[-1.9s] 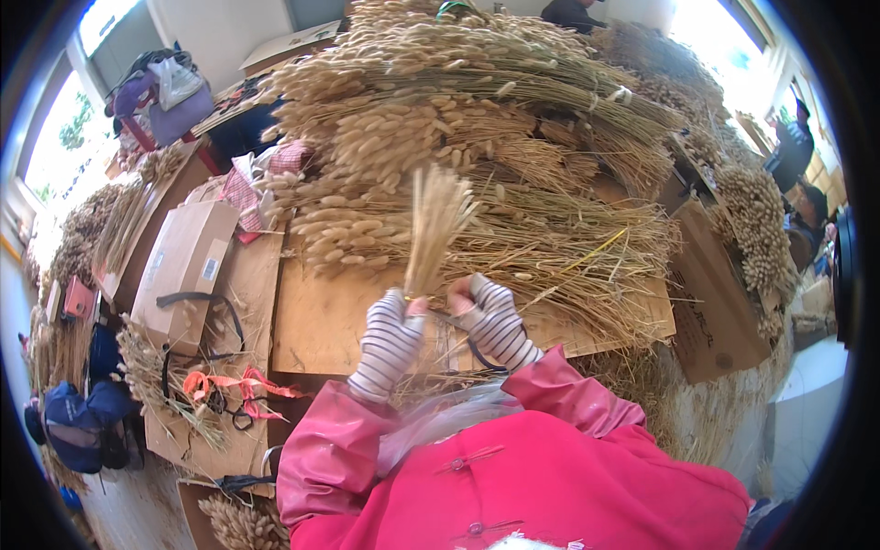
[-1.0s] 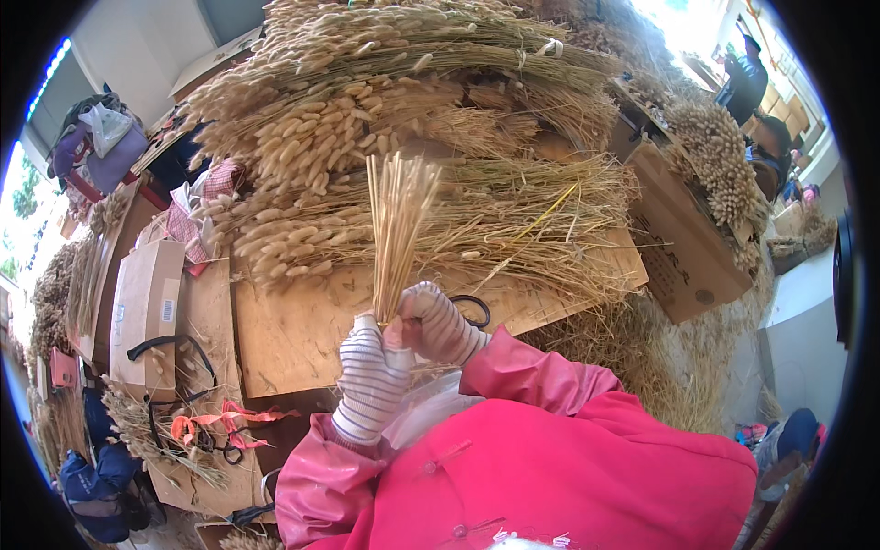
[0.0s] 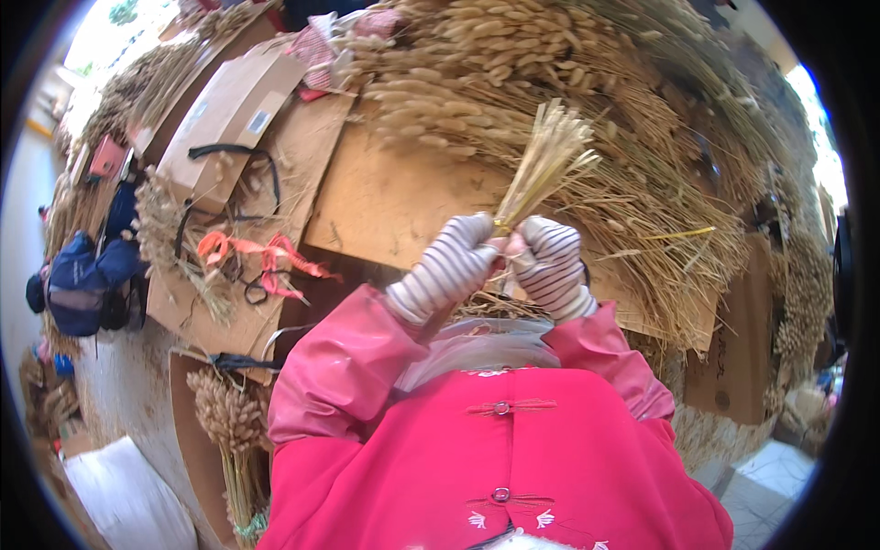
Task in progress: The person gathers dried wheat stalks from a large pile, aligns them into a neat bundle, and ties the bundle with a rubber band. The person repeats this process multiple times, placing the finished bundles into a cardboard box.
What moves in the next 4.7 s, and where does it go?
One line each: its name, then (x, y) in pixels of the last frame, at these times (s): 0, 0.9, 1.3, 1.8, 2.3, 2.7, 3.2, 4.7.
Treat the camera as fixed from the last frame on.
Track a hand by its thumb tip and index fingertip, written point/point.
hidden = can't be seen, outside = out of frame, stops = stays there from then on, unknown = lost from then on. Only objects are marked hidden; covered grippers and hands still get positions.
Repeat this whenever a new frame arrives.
tied bundle of dried stalks: (520, 199) (524, 173) (556, 155) (581, 176) (578, 185) (360, 256) (360, 189) (263, 149)
large dark-handled scissors: (566, 278) (566, 278) (566, 278) (566, 278) (566, 278) (566, 278) (566, 278) (538, 249)
left hand: (506, 247)/(504, 246) (514, 206)/(514, 223) (539, 223)/(532, 229) (562, 260)/(545, 235) (577, 229)/(540, 216) (541, 209)/(536, 200) (534, 261)/(526, 248) (246, 228)/(229, 224)
right hand: (505, 245)/(511, 246) (523, 214)/(523, 201) (557, 195)/(550, 189) (558, 212)/(547, 221) (533, 241)/(527, 258) (545, 299)/(535, 295) (529, 278)/(532, 253) (520, 286)/(523, 272)

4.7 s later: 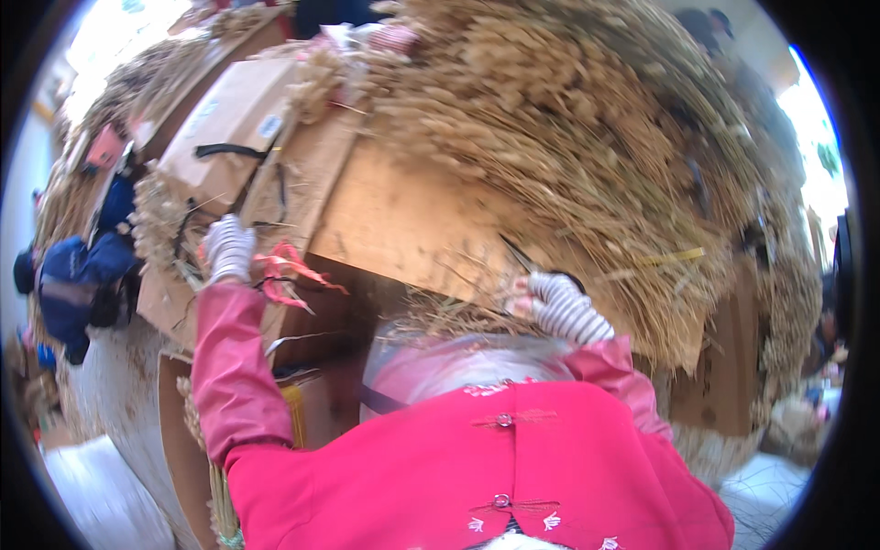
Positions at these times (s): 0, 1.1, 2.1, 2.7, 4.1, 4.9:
large dark-handled scissors: (536, 269) (608, 326) (554, 290) stops
handful of loose dried stalks: hidden hidden (534, 186) (589, 164) (550, 223) (539, 162)
left hand: (248, 233)/(231, 227) (589, 399)/(603, 382) (505, 299)/(506, 292) (505, 300)/(504, 282) (528, 283)/(529, 281) (525, 283)/(523, 284)
right hand: (520, 304)/(522, 291) (608, 339)/(619, 336) (599, 263)/(617, 222) (643, 249)/(660, 220) (611, 279)/(633, 236) (621, 254)/(642, 227)

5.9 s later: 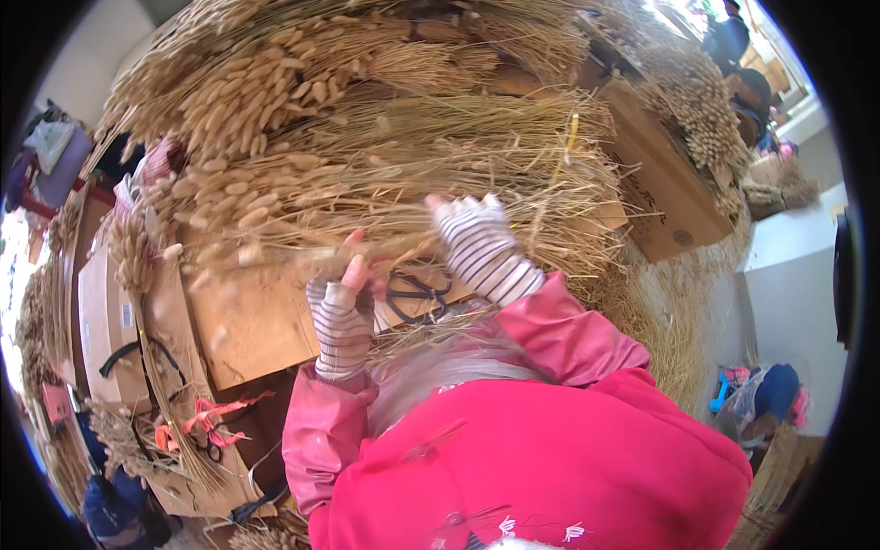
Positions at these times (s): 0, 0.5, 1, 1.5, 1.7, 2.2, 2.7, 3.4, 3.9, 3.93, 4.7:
handful of loose dried stalks: (351, 220) (341, 166) (346, 173) (399, 185) (399, 185) (325, 200) (311, 178) (324, 177) (342, 197) (342, 197) hidden
left hand: (347, 261)/(355, 237) (384, 298)/(384, 284) (387, 296)/(383, 285) (379, 299)/(377, 291) (378, 302)/(377, 291) (434, 253)/(435, 250) (420, 256)/(419, 253) (428, 266)/(432, 263) (416, 271)/(420, 267) (416, 271)/(421, 267) (378, 280)/(393, 272)
right hand: (443, 231)/(432, 195) (409, 122)/(430, 77) (434, 112)/(429, 93) (457, 255)/(457, 216) (458, 240)/(454, 214) (445, 214)/(458, 212) (445, 209)/(454, 198) (479, 184)/(469, 143) (464, 191)/(459, 168) (464, 197)/(461, 178) (358, 275)/(344, 246)

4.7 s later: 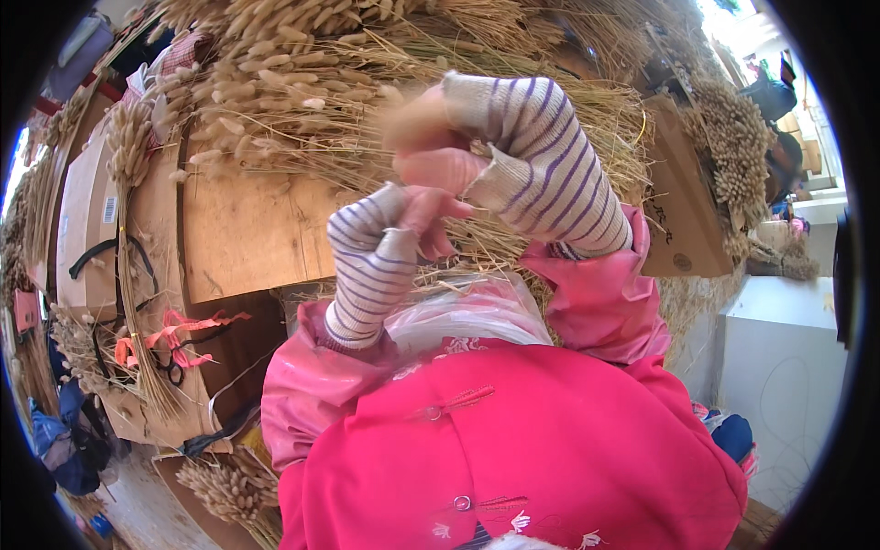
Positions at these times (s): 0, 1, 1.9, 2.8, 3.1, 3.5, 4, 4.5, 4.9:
small bunch of fluffy-headed stalks: (410, 172) (228, 217) (266, 230) (282, 191) (278, 197) (274, 213) (272, 245) (264, 252) (271, 250)
left hand: (428, 198)/(444, 195) (198, 217)/(206, 208) (259, 232)/(277, 223) (280, 185)/(294, 188) (266, 186)/(282, 190) (268, 213)/(278, 212) (265, 252)/(274, 239) stops
right hand: (422, 180)/(409, 146) (586, 249)/(594, 243) (309, 185)/(311, 163) (717, 200)/(704, 193) (658, 316)/(655, 322) (634, 323)/(638, 331) (361, 242)/(360, 233) (330, 233)/(328, 220) (328, 262)/(325, 249)

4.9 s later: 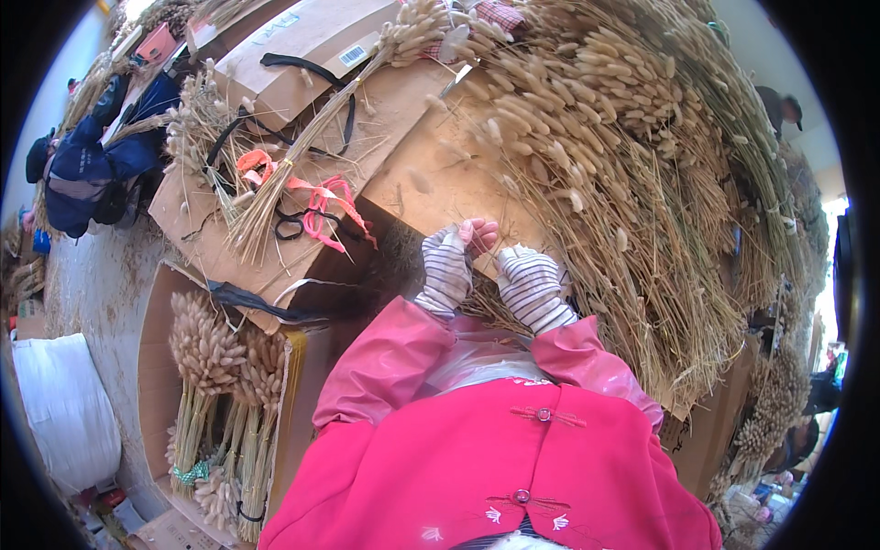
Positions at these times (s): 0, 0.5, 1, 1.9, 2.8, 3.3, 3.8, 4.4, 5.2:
small bunch of fluffy-headed stalks: (470, 224) (471, 226) (469, 228) (468, 221) (467, 222) (465, 218) (447, 219) (452, 220) (458, 220)
left hand: (466, 224)/(478, 222) (473, 231)/(489, 229) (473, 232)/(486, 236) (473, 227)/(485, 228) (471, 227)/(480, 226) (468, 222)/(479, 223) (450, 221)/(460, 223) (452, 220)/(464, 223) (455, 222)/(468, 220)
right hand: (498, 272)/(504, 261) (489, 244)/(492, 247) (518, 284)/(529, 284) (535, 259)/(537, 246) (569, 257)/(579, 246) (557, 254)/(568, 241) (574, 241)/(597, 209) (537, 211)/(545, 199) (491, 262)/(492, 246)

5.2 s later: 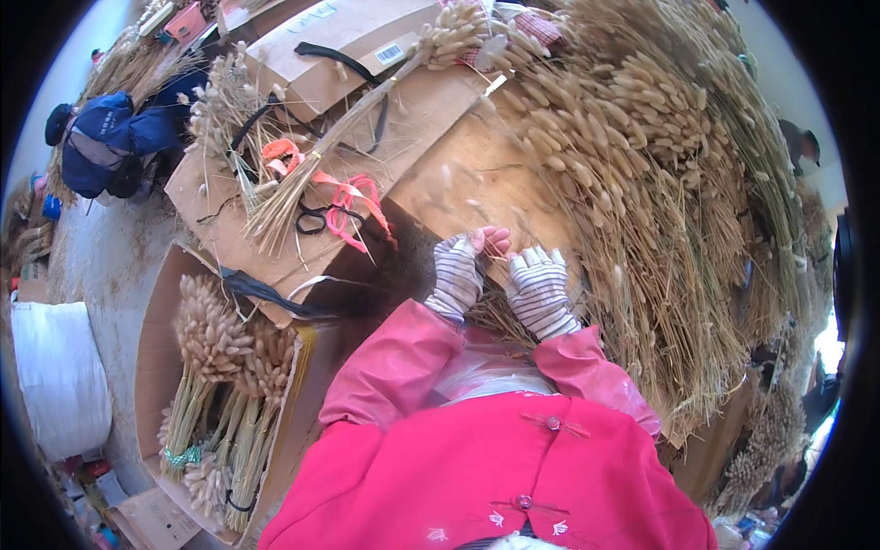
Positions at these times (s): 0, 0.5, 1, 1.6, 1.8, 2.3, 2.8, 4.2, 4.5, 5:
small bunch of fluffy-headed stalks: (481, 231) (481, 227) (477, 236) (477, 222) (474, 211) (478, 211) (470, 222) (477, 209) (484, 202) (456, 214)
left hand: (479, 233)/(491, 232) (481, 233)/(492, 240) (474, 233)/(482, 239) (488, 235)/(497, 245) (490, 237)/(494, 252) (486, 234)/(496, 244) (476, 224)/(487, 229) (476, 215)/(488, 220) (483, 217)/(498, 215) (463, 212)/(472, 220)
right hand: (510, 276)/(513, 260) (522, 264)/(526, 264) (543, 283)/(554, 284) (511, 240)/(519, 244) (498, 234)/(509, 233) (498, 238)/(505, 225) (525, 292)/(521, 289) (483, 213)/(481, 217) (485, 210)/(497, 213) (508, 260)/(515, 256)

